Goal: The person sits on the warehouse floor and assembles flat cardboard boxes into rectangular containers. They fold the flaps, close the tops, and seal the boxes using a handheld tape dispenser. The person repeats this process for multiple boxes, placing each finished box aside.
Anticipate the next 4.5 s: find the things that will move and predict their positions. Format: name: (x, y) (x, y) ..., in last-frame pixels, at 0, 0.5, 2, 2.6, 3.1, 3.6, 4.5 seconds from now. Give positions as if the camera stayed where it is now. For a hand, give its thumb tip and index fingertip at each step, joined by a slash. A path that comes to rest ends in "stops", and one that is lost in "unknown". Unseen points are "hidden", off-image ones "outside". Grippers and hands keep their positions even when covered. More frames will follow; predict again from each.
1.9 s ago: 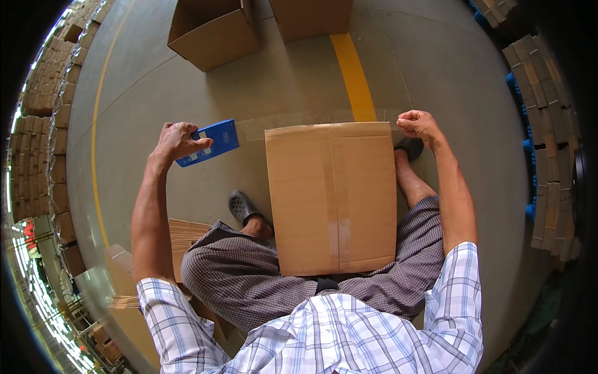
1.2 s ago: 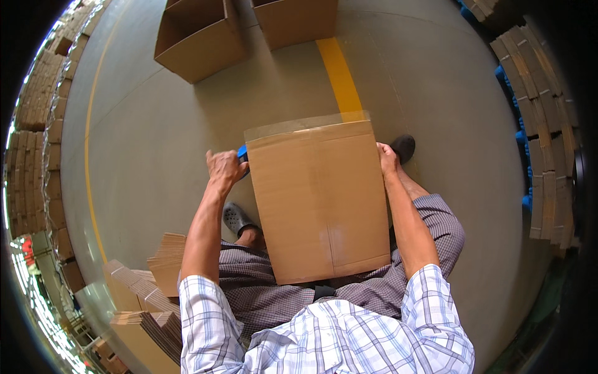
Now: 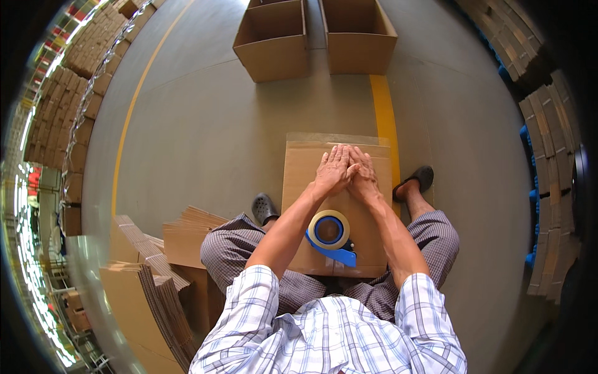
left hand: (352, 165)/(344, 147) (277, 162)/(272, 159) (294, 141)/(271, 132) (300, 136)/(290, 126) (298, 136)/(301, 137) (314, 144)/(309, 142) (293, 166)/(281, 155)
right hand: (347, 168)/(347, 150) (372, 163)/(383, 152) (392, 148)/(397, 155) (390, 141)/(398, 147) (389, 144)/(380, 154) (385, 154)/(397, 150) (386, 179)/(387, 179)

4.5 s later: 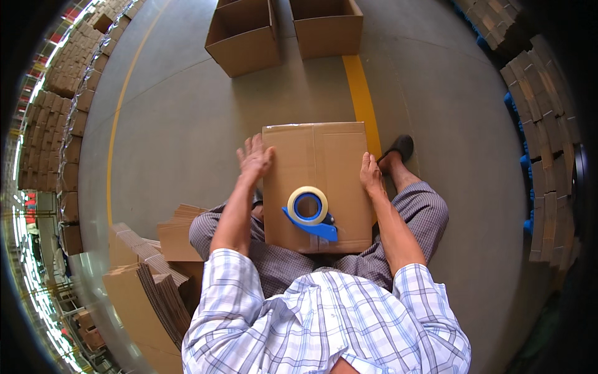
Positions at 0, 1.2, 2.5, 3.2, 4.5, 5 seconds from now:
taped brown cardboard box: (316, 185) (284, 172) (220, 115) (233, 108) (237, 97) (237, 97)
blue tape dispenser with tape roll: (308, 211) (195, 213) (141, 229) (107, 219) (152, 221) (223, 290)
left hand: (273, 151)/(261, 142) (208, 211)/(201, 206) (188, 212)/(186, 214) (182, 213)/(184, 217) (183, 197)/(184, 194) (263, 273)/(257, 274)
right hand: (366, 153)/(368, 154) (346, 168)/(350, 165) (266, 147)/(261, 115) (265, 132)/(268, 126) (360, 219)/(364, 216) (362, 202)/(363, 200)

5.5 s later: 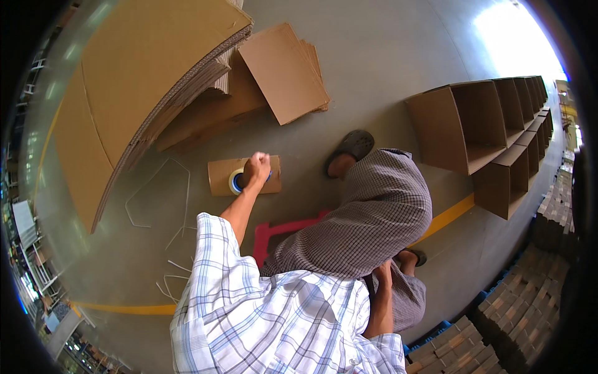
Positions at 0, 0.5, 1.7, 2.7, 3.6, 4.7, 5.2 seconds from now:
small cardboard insert sheet: (282, 73) (281, 70) (332, 86) (455, 121) stops
brown cardboard box with EAC mark: (131, 89) (131, 89) (131, 89) (131, 89) (123, 74) (132, 77) (98, 50)
left hand: (266, 154)/(263, 158) (285, 109)/(275, 114) (307, 119)/(307, 127) (309, 148)/(311, 153) (146, 130)/(128, 118) (193, 106)/(203, 64) (95, 43)/(94, 18)
right hand: (370, 253)/(372, 248) (363, 253)/(362, 248) (356, 239)/(358, 237) (352, 235)/(355, 231) (358, 225)/(358, 222) (361, 224)/(362, 221) (357, 216)/(360, 213)

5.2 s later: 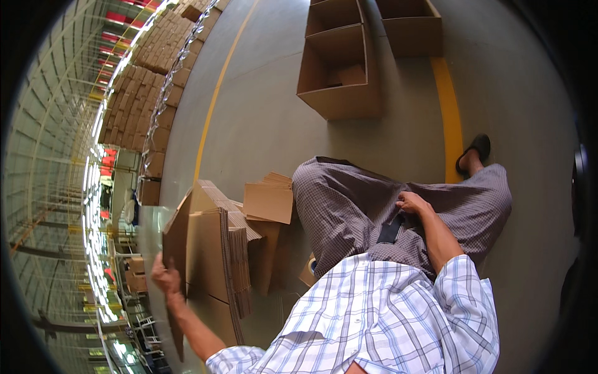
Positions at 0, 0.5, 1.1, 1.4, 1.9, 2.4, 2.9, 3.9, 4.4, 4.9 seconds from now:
brown cardboard box with EAC mark: (176, 262) (236, 141) (303, 56) (349, 123) (364, 184) (353, 163) (351, 148) (364, 159) (338, 168) (334, 154)
left hand: (171, 256)/(164, 252) (150, 194)/(142, 174) (142, 137)/(144, 120) (195, 188)/(199, 179) (248, 210)/(248, 206) (266, 182)/(263, 189) (269, 171)/(266, 172) (266, 150)/(248, 152) (316, 152)/(325, 154) (331, 153)/(334, 146)
right hand: (396, 204)/(399, 200) (389, 189)/(391, 182) (424, 160)/(410, 155) (481, 195)/(476, 189) (483, 214)/(482, 215) (440, 187)/(442, 190) (438, 172)/(441, 177) (459, 181)/(454, 187) (390, 225)/(392, 226) (369, 188)/(375, 179)

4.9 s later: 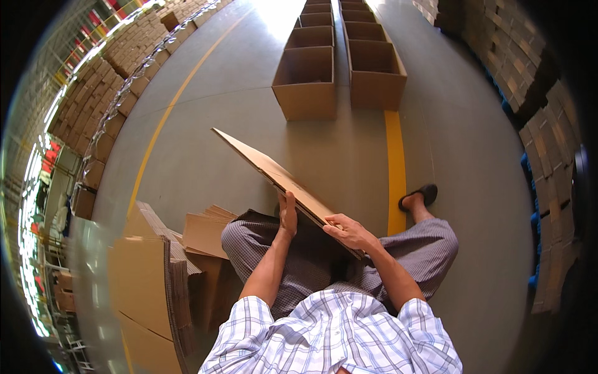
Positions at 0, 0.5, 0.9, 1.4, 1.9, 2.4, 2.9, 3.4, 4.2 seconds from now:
brown cardboard box with EAC mark: (290, 192) (290, 195) (299, 193) (342, 185) (341, 178) (359, 195) (351, 202) (342, 204) (345, 207)
left hand: (289, 190)/(289, 184) (302, 205)/(300, 199) (330, 226)/(324, 216) (305, 227)/(303, 218) (263, 176)/(257, 168) (292, 208)/(297, 184) (283, 211)/(280, 186) (328, 228)/(314, 191) (320, 248)/(325, 220)
right hand: (326, 226)/(329, 219) (344, 222)/(342, 216) (359, 251)/(357, 217) (397, 204)/(400, 176) (421, 185)/(425, 170) (421, 234)/(429, 208) (405, 196)/(421, 182) (373, 196)/(383, 176) (338, 229)/(337, 206)

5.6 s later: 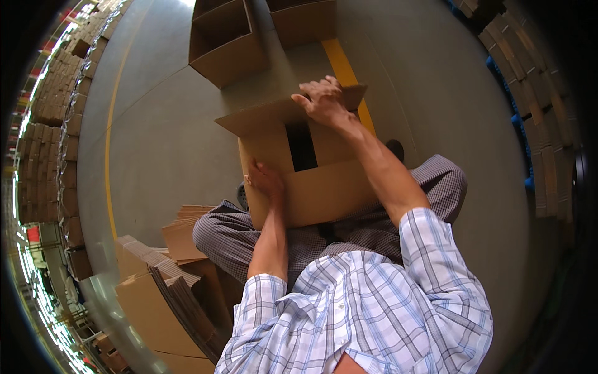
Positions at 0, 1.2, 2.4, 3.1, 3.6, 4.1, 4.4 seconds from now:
brown cardboard box with EAC mark: (301, 159) (304, 114) (313, 162) (302, 129) (319, 150) (315, 166) (313, 168)
left hand: (260, 162)/(249, 158) (220, 178)/(235, 183) (255, 179)/(238, 188) (254, 159)/(232, 152) (269, 182)/(266, 202) (242, 158)/(251, 161) (245, 161)/(249, 163)
right hand: (294, 96)/(304, 88) (409, 150)/(401, 153) (366, 137)/(373, 128) (363, 90)/(366, 93) (375, 114)/(377, 115) (374, 134)/(376, 137) (372, 144)/(375, 149)

